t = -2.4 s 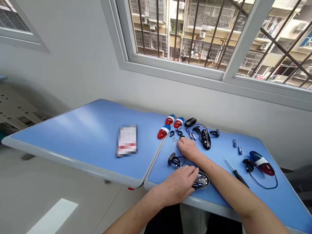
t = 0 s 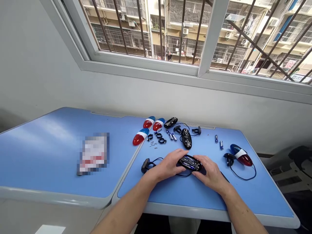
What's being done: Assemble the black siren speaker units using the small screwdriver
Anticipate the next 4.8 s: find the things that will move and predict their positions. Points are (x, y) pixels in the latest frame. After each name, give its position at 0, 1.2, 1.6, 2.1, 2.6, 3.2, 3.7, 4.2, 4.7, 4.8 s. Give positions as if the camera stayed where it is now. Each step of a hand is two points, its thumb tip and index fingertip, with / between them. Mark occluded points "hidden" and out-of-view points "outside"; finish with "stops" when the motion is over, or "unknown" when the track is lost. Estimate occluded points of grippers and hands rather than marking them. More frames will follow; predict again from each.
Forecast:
black oval siren base with wired button: (190, 163) (191, 153) (190, 157) (190, 161) (189, 164) (189, 166) (191, 166) stops
left hand: (184, 168)/(192, 154) (186, 170)/(191, 146) (185, 163)/(188, 141) (191, 183)/(190, 146) (193, 185)/(191, 147) (193, 185)/(192, 147) (191, 184)/(193, 149) (192, 185)/(196, 149) (194, 183)/(197, 149) (194, 183)/(198, 150)
right hand: (195, 172)/(192, 157) (184, 161)/(193, 141) (189, 168)/(191, 142) (188, 170)/(191, 151) (192, 168)/(191, 154) (194, 165)/(190, 156) (202, 161)/(193, 157) stops

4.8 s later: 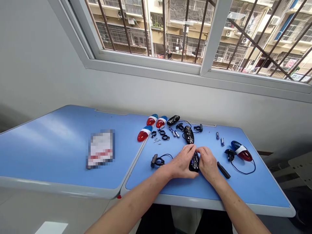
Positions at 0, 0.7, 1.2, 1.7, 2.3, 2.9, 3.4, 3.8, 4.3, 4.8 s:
left hand: (197, 176)/(200, 146) (197, 177)/(200, 151) (197, 176)/(199, 149) (197, 177)/(200, 153) (197, 177)/(201, 153) (196, 178)/(200, 154) (196, 177)/(201, 152) (194, 176)/(199, 148) stops

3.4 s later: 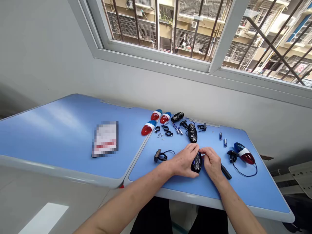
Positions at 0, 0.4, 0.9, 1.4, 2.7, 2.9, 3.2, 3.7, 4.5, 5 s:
black oval siren base with wired button: (196, 162) (196, 161) (195, 162) (195, 162) (195, 163) (196, 162) (197, 163) (196, 161) (192, 179) (192, 178)
blue AA battery: (198, 161) (198, 161) (198, 161) (198, 161) hidden hidden hidden (200, 148) (178, 137) (173, 136)
left hand: (197, 175)/(204, 151) (195, 174)/(202, 147) (194, 175)/(202, 147) (195, 176)/(202, 147) (196, 175)/(201, 147) (197, 175)/(201, 146) (198, 175)/(200, 147) (200, 175)/(198, 146) (197, 200)/(196, 157) (197, 198)/(197, 157)
right hand: (207, 153)/(198, 152) (207, 154)/(198, 151) (207, 155)/(198, 152) (206, 155)/(198, 152) (200, 152)/(199, 154) (199, 151)/(198, 150) (200, 151)/(197, 154) (200, 149)/(197, 147) (181, 139)/(179, 137) (176, 138)/(175, 136)

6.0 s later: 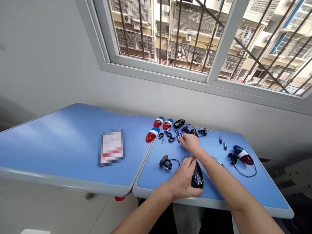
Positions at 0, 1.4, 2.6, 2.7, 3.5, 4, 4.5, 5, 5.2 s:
black oval siren base with wired button: (197, 176) (205, 160) (204, 161) (202, 163) (200, 166) (199, 162) stops
left hand: (201, 194)/(201, 158) (199, 172)/(197, 146) (199, 173)/(208, 157) (199, 175)/(207, 155) (200, 184)/(205, 149) (197, 179)/(203, 147) (198, 180)/(202, 147) (199, 179)/(205, 150) (199, 178)/(205, 151)
right hand: (180, 139)/(183, 140) (205, 167)/(203, 159) (209, 159)/(205, 150) (208, 158)/(204, 150) (203, 155)/(203, 151) (212, 158)/(205, 150) (209, 161)/(202, 154) stops

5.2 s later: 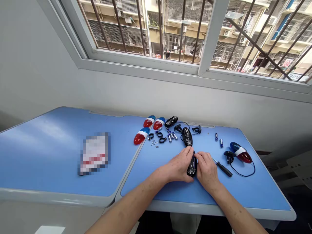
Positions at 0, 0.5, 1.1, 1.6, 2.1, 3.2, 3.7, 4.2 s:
left hand: (191, 182)/(198, 151) (192, 182)/(199, 155) (192, 184)/(198, 157) (192, 185)/(198, 157) (193, 185)/(198, 159) (194, 186)/(198, 160) stops
right hand: (200, 161)/(192, 155) (202, 159)/(195, 157) (204, 160)/(196, 159) (204, 160)/(197, 158) (204, 160)/(197, 160) stops

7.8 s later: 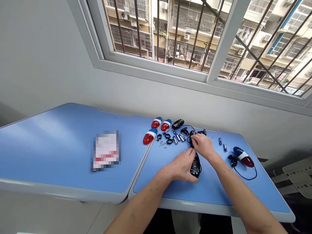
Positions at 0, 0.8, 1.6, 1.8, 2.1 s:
black oval siren base with wired button: (196, 166) (203, 159) (206, 154) stops
left hand: (198, 184)/(201, 155) (204, 180)/(206, 143) (199, 165)/(203, 147) (200, 168)/(203, 146) (199, 171)/(202, 142)
right hand: (193, 138)/(190, 139) (208, 155)/(202, 152) (210, 151)/(205, 149) stops

